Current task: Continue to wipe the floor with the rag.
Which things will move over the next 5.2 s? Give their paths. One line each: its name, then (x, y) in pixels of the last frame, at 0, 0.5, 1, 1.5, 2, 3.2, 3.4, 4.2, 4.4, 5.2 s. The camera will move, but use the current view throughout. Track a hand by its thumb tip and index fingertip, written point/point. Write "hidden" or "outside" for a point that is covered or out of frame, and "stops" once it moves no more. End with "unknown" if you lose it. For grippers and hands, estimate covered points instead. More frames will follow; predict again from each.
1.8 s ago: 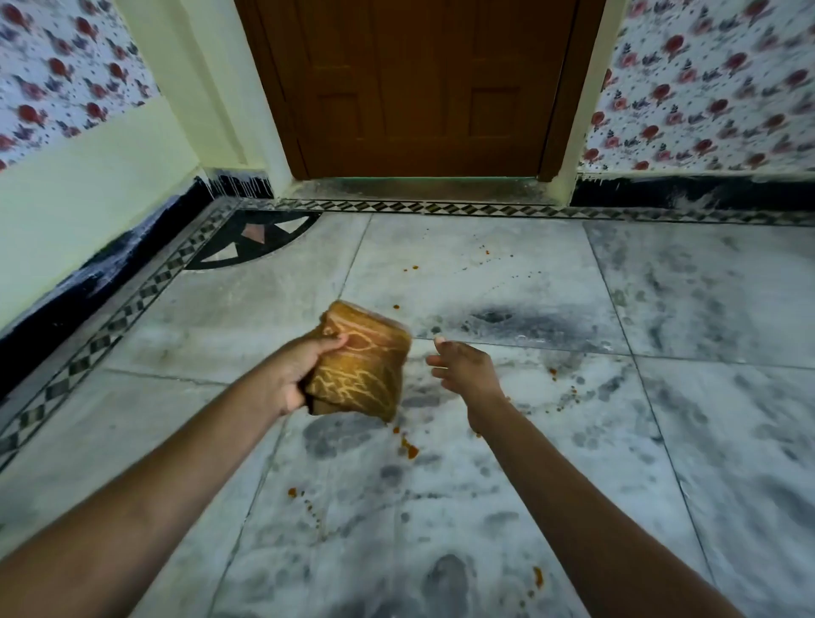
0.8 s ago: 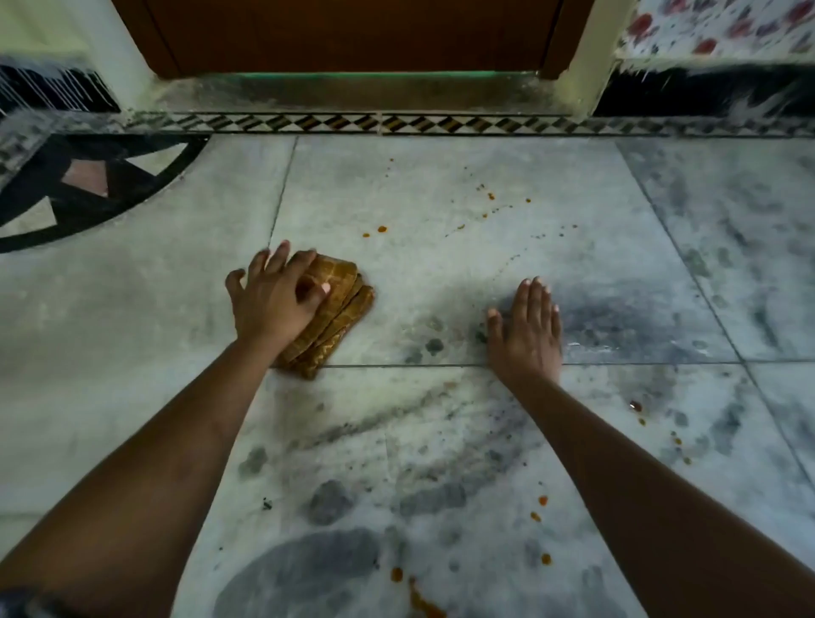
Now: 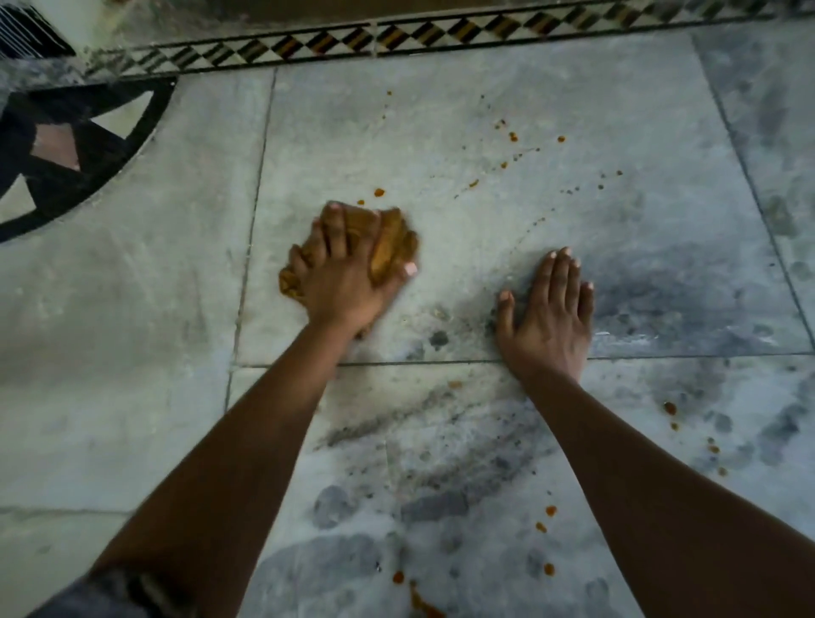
brown and yellow patterned rag: (357, 257) (365, 248) (332, 189) (338, 180) (352, 170) (422, 125) (376, 129) (495, 155) (422, 122) (466, 196)
left hand: (407, 266)/(376, 218) (409, 260)/(385, 220) (374, 176)/(342, 148) (377, 174)/(354, 142) (388, 158)/(363, 135) (450, 140)/(437, 107) (404, 136)/(381, 109) (519, 175)/(517, 143) (456, 125)/(432, 96) (487, 220)/(492, 176)
right hand: (509, 292)/(558, 251) (510, 289)/(560, 251) (551, 276)/(604, 236) stops

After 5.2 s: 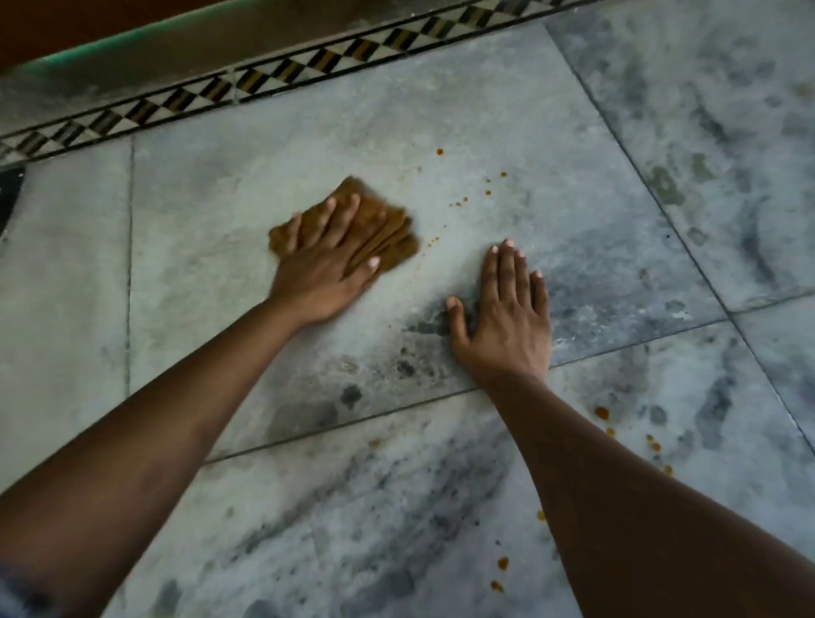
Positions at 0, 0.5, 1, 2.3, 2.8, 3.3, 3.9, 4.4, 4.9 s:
brown and yellow patterned rag: (349, 232) (371, 230) (391, 192) (478, 155) (430, 195) (373, 231) (347, 222) (274, 456) outside
left hand: (376, 253)/(374, 205) (395, 244)/(395, 201) (416, 210)/(415, 173) (518, 172)/(507, 131) (470, 205)/(452, 166) (415, 234)/(388, 198) (408, 235)/(369, 190) (272, 432)/(286, 425) outside
right hand: (455, 296)/(500, 241) (504, 269)/(545, 217) (504, 269)/(545, 216) (506, 269)/(558, 219) (507, 269)/(558, 221) (508, 268)/(555, 220) (506, 266)/(549, 216) (513, 282)/(553, 231) outside/(375, 497)

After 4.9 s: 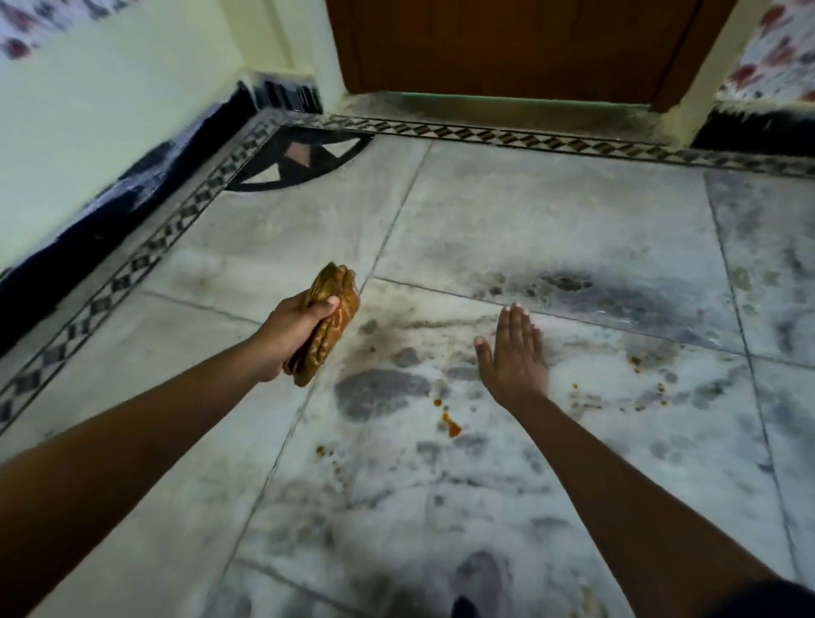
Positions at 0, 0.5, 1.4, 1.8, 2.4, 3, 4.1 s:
brown and yellow patterned rag: (326, 321) (366, 338) (410, 346) (398, 348) (437, 385) (442, 426) (516, 414)
left hand: (338, 293)/(339, 293) (382, 330)/(372, 310) (441, 352)/(433, 322) (431, 348)/(426, 322) (471, 392)/(454, 357) (471, 448)/(465, 408) (545, 447)/(543, 405)
right hand: (480, 339)/(508, 307) (492, 361)/(520, 332) (490, 358)/(518, 329) (483, 401)/(499, 369) (498, 398)/(517, 369) (584, 442)/(613, 406) (620, 455)/(659, 424)

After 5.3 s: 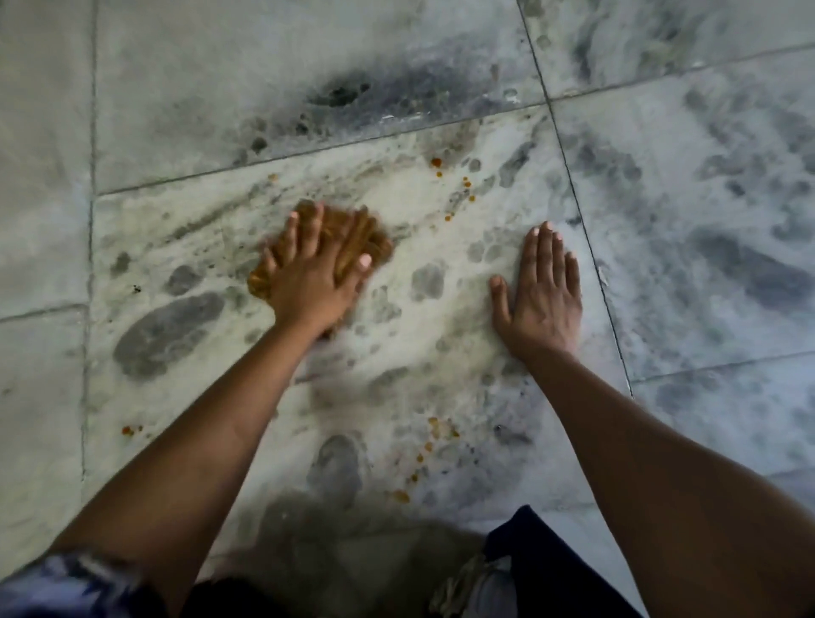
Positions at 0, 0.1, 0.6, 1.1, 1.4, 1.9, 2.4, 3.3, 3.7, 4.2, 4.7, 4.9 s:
brown and yellow patterned rag: (323, 255) (316, 217) (336, 191) (390, 196) (461, 153) (458, 163) (379, 253) (106, 444) (128, 478) (147, 486) (200, 437) (122, 471)
left hand: (363, 254)/(343, 217) (360, 202)/(336, 171) (378, 177)/(362, 151) (428, 200)/(416, 162) (511, 167)/(506, 123) (505, 168)/(487, 134) (429, 245)/(416, 207) (107, 417)/(89, 391) (174, 496)/(160, 441) (189, 503)/(180, 446) (241, 449)/(232, 396) (164, 466)/(139, 419)
right hand: (499, 277)/(539, 228) (498, 276)/(538, 227) (498, 275)/(540, 226) (520, 263)/(568, 226) (518, 263)/(567, 225) (523, 311)/(554, 258) (514, 371)/(546, 311) (273, 390)/(292, 328) (275, 400)/(297, 330) stops

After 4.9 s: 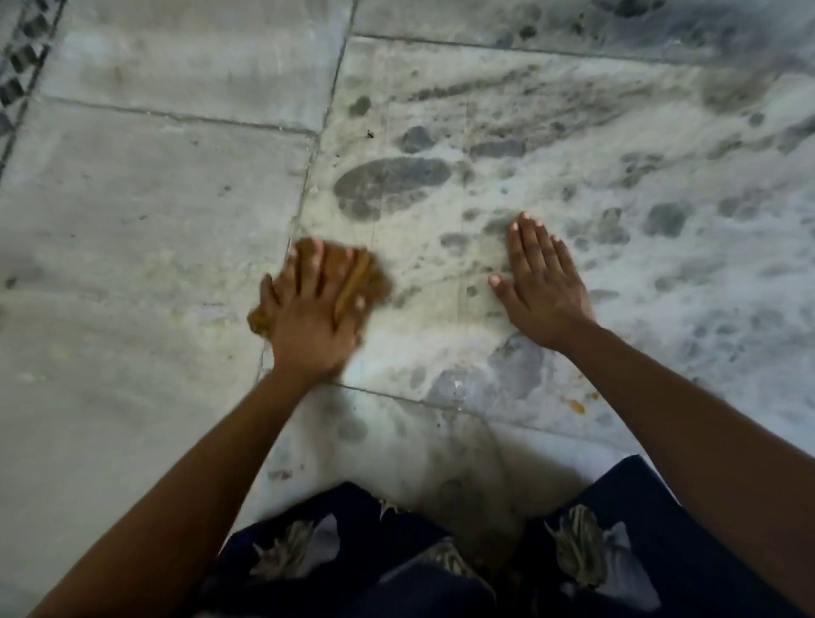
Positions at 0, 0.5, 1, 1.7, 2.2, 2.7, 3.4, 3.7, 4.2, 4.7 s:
brown and yellow patterned rag: (322, 291) (380, 306) (528, 333) (539, 289) (539, 328) (577, 349) (578, 284) (676, 296) (546, 205) (539, 300)
left hand: (360, 299)/(345, 252) (415, 328)/(409, 271) (555, 377)/(575, 330) (575, 320)/(571, 276) (573, 364)/(567, 311) (609, 382)/(609, 316) (612, 311)/(606, 252) (724, 342)/(728, 282) (598, 216)/(579, 170) (585, 332)/(566, 281)
right hand: (494, 276)/(517, 222) (620, 296)/(649, 249) (720, 362)/(759, 319) (729, 361)/(764, 318) (747, 365)/(786, 325) (767, 379)/(795, 334) (765, 382)/(798, 338) (765, 382)/(797, 336) (764, 382)/(802, 335) (770, 386)/(802, 338)

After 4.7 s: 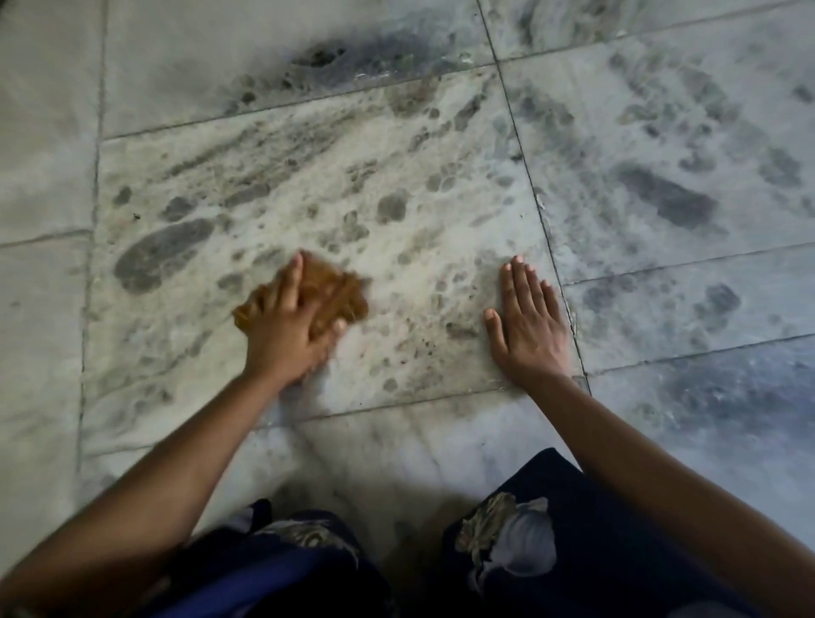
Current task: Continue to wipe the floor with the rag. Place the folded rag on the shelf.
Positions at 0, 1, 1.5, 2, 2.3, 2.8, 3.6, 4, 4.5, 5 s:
brown and yellow patterned rag: (306, 303) (162, 226) outside hidden hidden hidden hidden hidden hidden hidden
left hand: (347, 317)/(335, 280) (63, 149)/(145, 157) outside unknown
right hand: (491, 307)/(511, 262) (300, 185)/(323, 124) outside unknown

